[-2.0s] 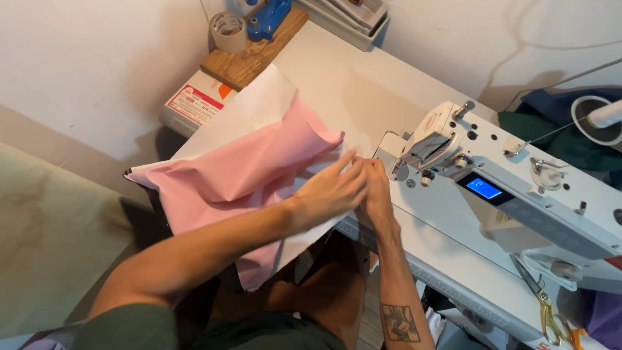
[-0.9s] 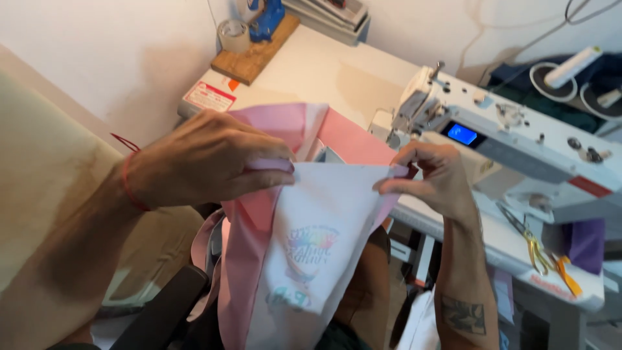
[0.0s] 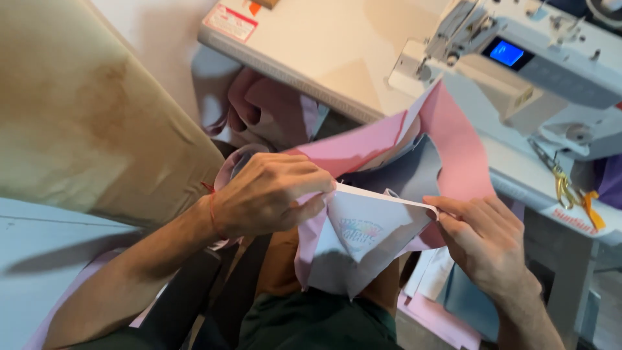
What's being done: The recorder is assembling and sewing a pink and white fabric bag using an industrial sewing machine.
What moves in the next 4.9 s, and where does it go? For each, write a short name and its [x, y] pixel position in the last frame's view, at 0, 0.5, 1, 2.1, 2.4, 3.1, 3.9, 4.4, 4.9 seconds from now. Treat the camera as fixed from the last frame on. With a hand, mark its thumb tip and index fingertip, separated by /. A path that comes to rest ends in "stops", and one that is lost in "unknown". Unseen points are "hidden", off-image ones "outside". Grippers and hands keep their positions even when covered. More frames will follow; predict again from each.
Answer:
pink and white fabric bag: [374, 199] [376, 203] [375, 194] [370, 189] [309, 155] [278, 20] [300, 34] [302, 30] [304, 29]
left hand: [324, 197]/[324, 189] [324, 211]/[334, 197] [333, 197]/[327, 191] [342, 161]/[346, 153] [322, 85]/[328, 69] [372, 39]/[375, 37] [385, 48]/[392, 41] [403, 39]/[403, 36] [405, 35]/[403, 36]
right hand: [439, 217]/[445, 220] [431, 248]/[420, 220] [428, 235]/[428, 219] [456, 207]/[451, 199] [423, 172]/[421, 169] [368, 83]/[364, 90] [418, 40]/[416, 53] [418, 45]/[420, 48] [410, 50]/[413, 48]

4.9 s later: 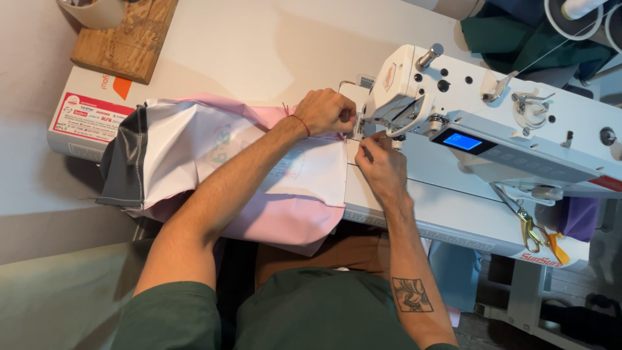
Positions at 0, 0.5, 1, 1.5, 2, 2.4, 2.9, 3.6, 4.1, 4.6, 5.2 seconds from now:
pink and white fabric bag: [225, 170] [235, 167] [239, 158] [237, 162] [238, 161] [238, 161] [238, 161] [238, 161] [238, 161] [234, 170] [244, 152]
left hand: [349, 123]/[346, 122] [352, 116]/[349, 112] [346, 110]/[352, 107] [351, 113]/[347, 113] [347, 100]/[346, 94] [342, 137]/[362, 131] [337, 142]/[358, 132] [346, 111]/[344, 108] [353, 92]/[346, 91] [350, 98]/[334, 107] [334, 113]/[334, 111]
right hand: [361, 149]/[363, 145] [361, 155]/[360, 137] [367, 152]/[366, 135] [366, 133]/[369, 129] [367, 158]/[363, 147] [364, 153]/[363, 146] [372, 131]/[376, 126] [378, 137]/[385, 131] [380, 126]/[389, 119] [379, 137]/[390, 130] [335, 180]/[343, 167]

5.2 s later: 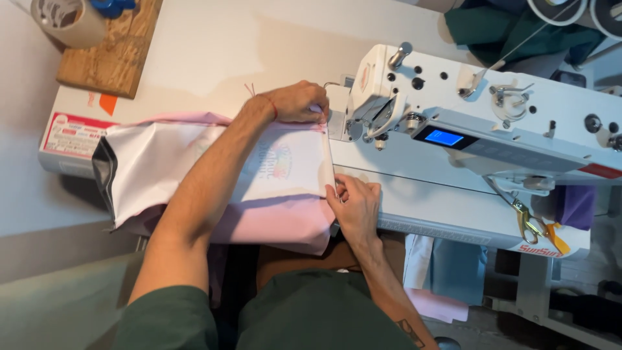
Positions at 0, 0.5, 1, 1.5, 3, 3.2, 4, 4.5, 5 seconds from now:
pink and white fabric bag: [222, 178] [238, 158] [250, 139] [250, 124] [246, 140] [245, 146] [245, 170] [242, 173] [249, 157]
left hand: [321, 123]/[321, 121] [337, 116]/[338, 112] [334, 115]/[339, 108] [342, 109]/[352, 102] [326, 158]/[337, 121] [324, 161]/[336, 126] [324, 176]/[333, 141] [320, 174]/[342, 149] [322, 171]/[341, 152]
right hand: [326, 191]/[333, 177] [339, 188]/[338, 167] [344, 185]/[341, 161] [339, 182]/[344, 156] [339, 182]/[345, 157] [343, 187]/[351, 174] [339, 210]/[340, 186] stops

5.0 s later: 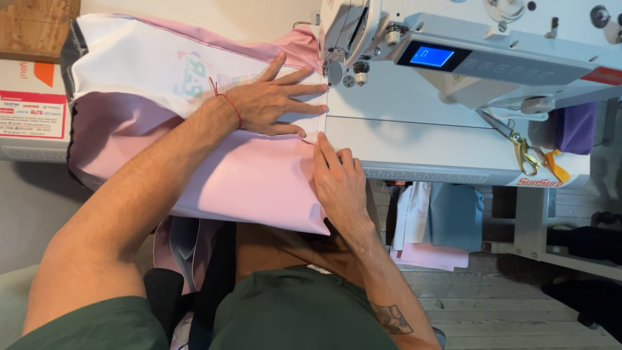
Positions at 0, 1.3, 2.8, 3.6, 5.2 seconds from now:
pink and white fabric bag: [202, 122] [201, 113] [205, 107] [196, 97] [284, 142]
left hand: [302, 135]/[321, 111] [302, 133]/[323, 108] [301, 110]/[315, 65] [295, 91]/[317, 52] unknown
right hand: [320, 173]/[320, 144] [453, 127]/[474, 108] [313, 138]/[319, 114] [313, 123]/[317, 97] [291, 134]/[298, 108]

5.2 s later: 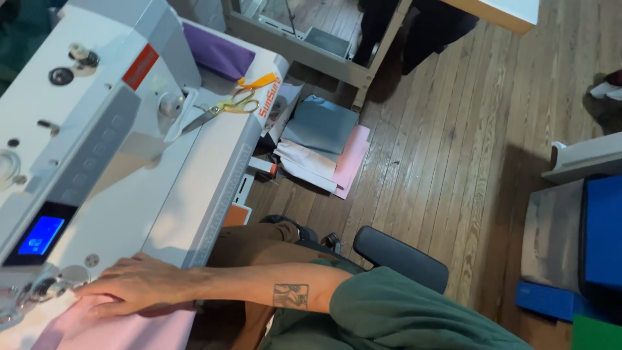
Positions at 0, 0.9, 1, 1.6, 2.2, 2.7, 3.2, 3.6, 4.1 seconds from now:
pink and white fabric bag: [102, 326] outside outside outside outside outside outside outside outside
right hand: [97, 316]/[76, 294] [158, 345]/[153, 336] [161, 328]/[167, 343] [129, 309]/[125, 266] [101, 319]/[82, 286] [117, 304]/[88, 287] [115, 303]/[81, 286] [112, 300]/[77, 284] [109, 298]/[70, 279]

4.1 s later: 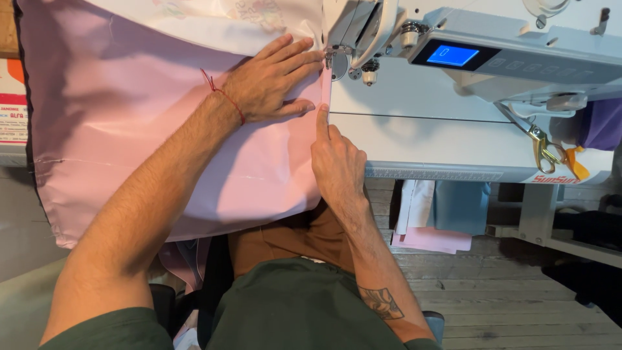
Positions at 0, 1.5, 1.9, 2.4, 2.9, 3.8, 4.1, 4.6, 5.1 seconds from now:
pink and white fabric bag: [175, 112] [172, 107] [167, 106] [174, 105] [171, 101] [166, 93] [167, 88] [172, 88] [176, 77]
left hand: [310, 108]/[317, 64] [307, 97]/[316, 41] [305, 85]/[319, 39] [310, 93]/[324, 47] [310, 109]/[322, 35] [307, 88]/[325, 9] unknown
right hand: [319, 145]/[327, 107] [327, 146]/[325, 107] [327, 135]/[326, 97] [317, 143]/[333, 115] [327, 158]/[327, 122] [328, 146]/[327, 104] [328, 136]/[330, 92] [321, 133]/[333, 100] [323, 135]/[321, 114]

